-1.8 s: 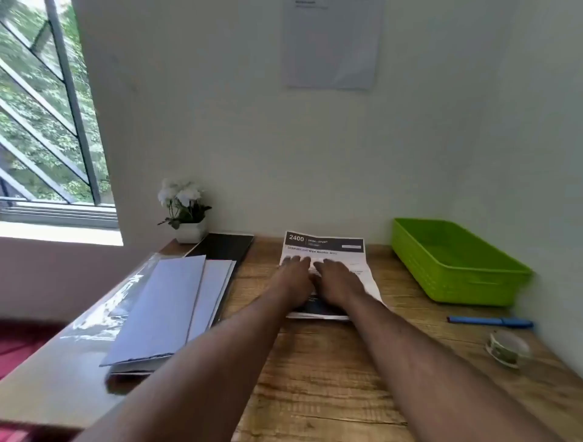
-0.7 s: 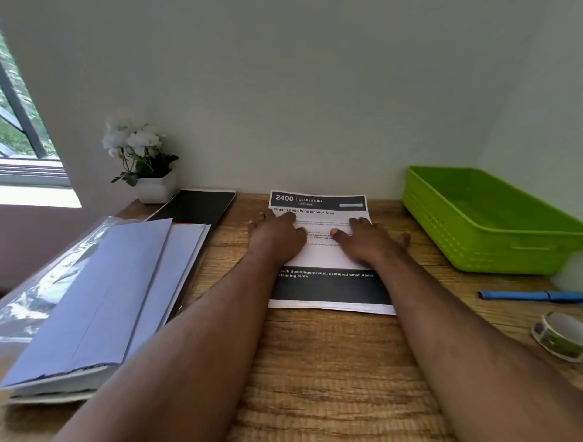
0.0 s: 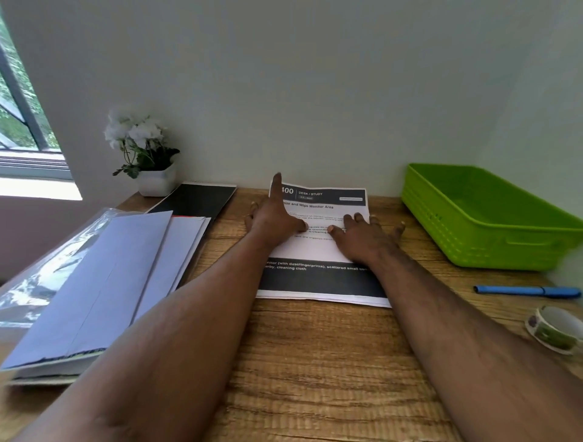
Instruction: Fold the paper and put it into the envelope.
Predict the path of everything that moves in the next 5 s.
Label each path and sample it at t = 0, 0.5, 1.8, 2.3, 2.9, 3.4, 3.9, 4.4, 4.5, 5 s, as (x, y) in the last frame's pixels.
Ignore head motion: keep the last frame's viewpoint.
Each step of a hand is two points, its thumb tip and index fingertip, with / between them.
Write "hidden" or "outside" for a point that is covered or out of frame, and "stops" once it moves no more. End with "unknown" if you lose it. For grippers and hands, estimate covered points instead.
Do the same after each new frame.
printed paper sheet numbered 2400: (318, 239) (317, 236) (319, 252) (320, 253) (321, 252) (323, 251) (325, 249) (321, 231) (325, 233) (324, 237)
left hand: (307, 228)/(274, 171) (286, 208)/(256, 173) (308, 221)/(309, 207) (309, 221)/(315, 211) (273, 223)/(266, 225) (300, 218)/(311, 196) (312, 219)/(324, 176) (307, 226)/(310, 223) (313, 229)/(307, 227) (314, 226)/(312, 206)
right hand: (330, 223)/(346, 212) (329, 223)/(346, 199) (317, 222)/(315, 211) (316, 222)/(315, 220) (359, 223)/(352, 220) (333, 226)/(325, 216) (330, 228)/(335, 193) (340, 225)/(323, 217) (339, 227)/(323, 218) (333, 229)/(327, 213)

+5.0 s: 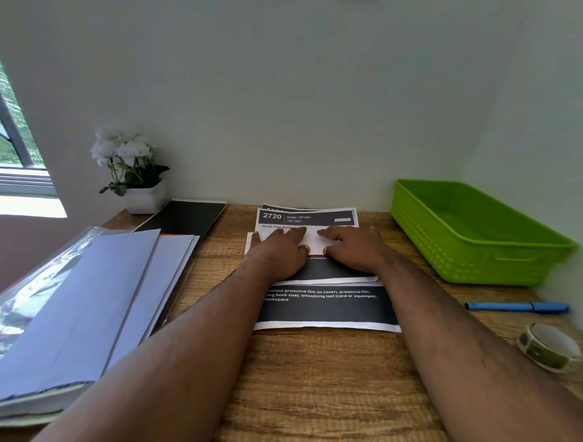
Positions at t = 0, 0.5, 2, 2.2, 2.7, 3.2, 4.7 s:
left hand: (305, 242)/(303, 223) (307, 238)/(310, 225) (301, 240)/(298, 221) (302, 244)/(300, 216) (300, 241)/(285, 231) (308, 240)/(285, 218) (298, 243)/(297, 230)
right hand: (324, 245)/(318, 229) (311, 240)/(311, 222) (303, 246)/(304, 224) (312, 251)/(301, 216) (310, 251)/(304, 216) (305, 248)/(307, 207) (304, 241)/(299, 240)

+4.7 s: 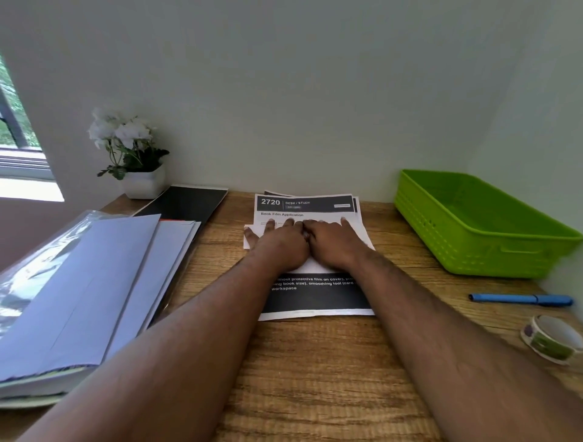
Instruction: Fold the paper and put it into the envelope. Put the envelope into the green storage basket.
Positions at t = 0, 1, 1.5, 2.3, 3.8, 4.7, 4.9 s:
printed paper sheet numbered 2400: (309, 235) (302, 235) (294, 235) (294, 233) (328, 213) stops
white envelope: (80, 287) (80, 287) (80, 287) (119, 256) (254, 175) (235, 191) (232, 193)
left hand: (301, 231)/(300, 219) (287, 230)/(285, 215) (208, 210)/(204, 194) (214, 198)/(226, 195) (213, 178)/(218, 170) (231, 172)/(261, 171) (233, 172)/(270, 183)
right hand: (308, 230)/(302, 229) (315, 229)/(310, 217) (303, 224)/(298, 205) (290, 240)/(288, 222) (337, 199)/(340, 179) (281, 225)/(276, 203) (282, 220)/(280, 200)

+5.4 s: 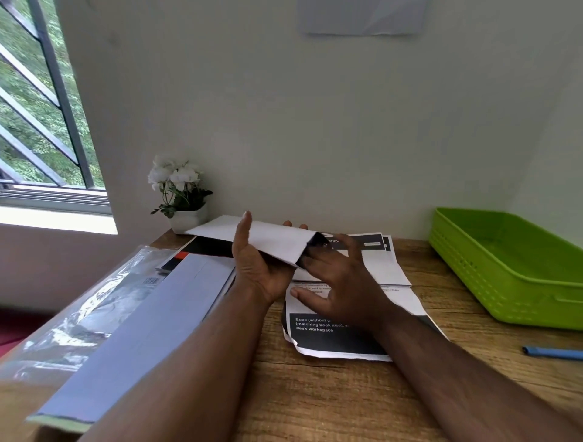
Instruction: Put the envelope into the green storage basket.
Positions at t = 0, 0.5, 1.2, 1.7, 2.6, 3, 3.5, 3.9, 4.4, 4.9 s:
printed paper sheet numbered 2400: (376, 267) (376, 267) (376, 267) (348, 269) (361, 257) (351, 257) (342, 265) (332, 262) (329, 254) hidden
white envelope: (260, 237) (249, 240) (270, 229) (241, 227) (218, 229) (220, 229) (224, 224) (238, 224) (260, 226) (288, 231)
left hand: (259, 211)/(288, 221) (221, 208)/(255, 212) (270, 210)/(299, 219) (255, 204)/(264, 215) (226, 206)/(244, 215) (229, 206)/(248, 214) (247, 206)/(251, 212) (264, 211)/(270, 215) (282, 216)/(289, 217) (294, 217)/(302, 226)
right hand: (295, 285)/(289, 252) (308, 292)/(294, 268) (295, 299)/(294, 246) (353, 267)/(359, 248) (383, 256)/(377, 256) (376, 260)/(369, 260) (362, 266)/(356, 265) (350, 248)/(339, 234) (330, 256)/(334, 228) (335, 267)/(329, 231)

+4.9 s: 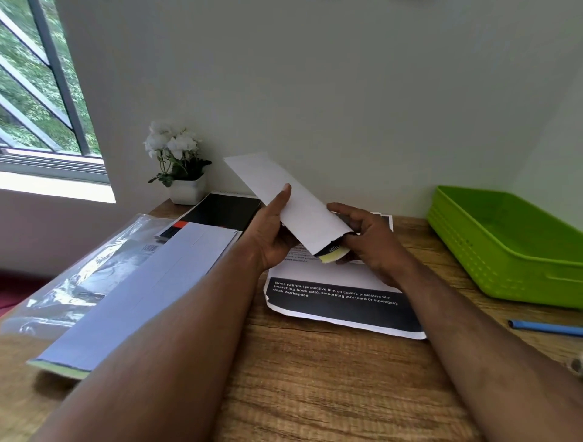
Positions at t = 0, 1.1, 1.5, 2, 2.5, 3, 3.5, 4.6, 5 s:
white envelope: (287, 202) (293, 226) (297, 223) (285, 216) (326, 195) (334, 239) (325, 248) (334, 249) (333, 251)
printed paper sheet numbered 2720: (335, 270) (335, 270) (335, 270) (348, 254) (352, 242) stops
left hand: (293, 189)/(302, 200) (354, 266)/(341, 243) (341, 252)/(345, 236) (338, 228)/(338, 230) (312, 194)/(307, 193) (358, 237)/(338, 212) (366, 278)/(342, 237) (322, 249)/(301, 227) (336, 254)/(306, 222)
right hand: (332, 241)/(327, 205) (356, 251)/(350, 243) (352, 242)/(353, 240) (352, 236)/(347, 226) (381, 204)/(384, 195) (396, 246)/(403, 230) (344, 244)/(346, 230) (362, 247)/(375, 232) (361, 246)/(373, 231)

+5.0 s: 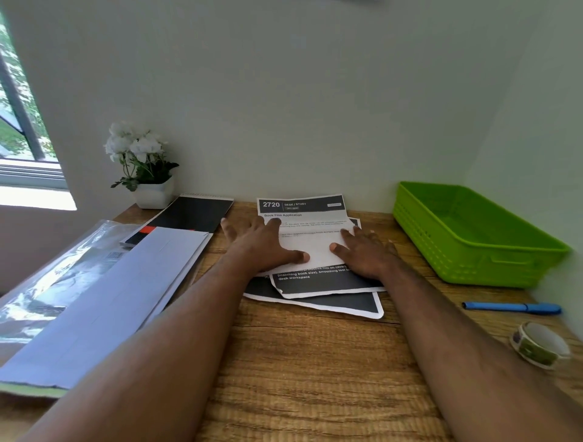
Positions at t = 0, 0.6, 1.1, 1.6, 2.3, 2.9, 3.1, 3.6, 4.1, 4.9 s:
white envelope: (305, 249) (300, 248) (255, 163) (303, 190) (302, 242) (304, 257) (302, 257) (303, 263) (312, 285) (300, 254)
small roll of tape: (539, 344) (539, 344) (539, 344) (539, 344) (539, 344) (539, 344) (539, 344) (539, 344) (539, 344) (330, 232)
left hand: (307, 252)/(277, 221) (291, 236)/(271, 238) (279, 194)/(274, 183) (233, 192)/(229, 189) (288, 241)/(273, 217) (306, 253)/(301, 231) (314, 255)/(308, 234) (317, 255)/(310, 237) (399, 279)/(410, 254) (344, 246)/(331, 238)
right hand: (331, 242)/(343, 228) (337, 227)/(349, 227) (324, 208)/(325, 206) (365, 214)/(367, 209) (325, 248)/(328, 225) (322, 252)/(321, 234) (320, 253)/(320, 233) (318, 256)/(323, 238) (480, 323)/(481, 294) (330, 209)/(323, 219)

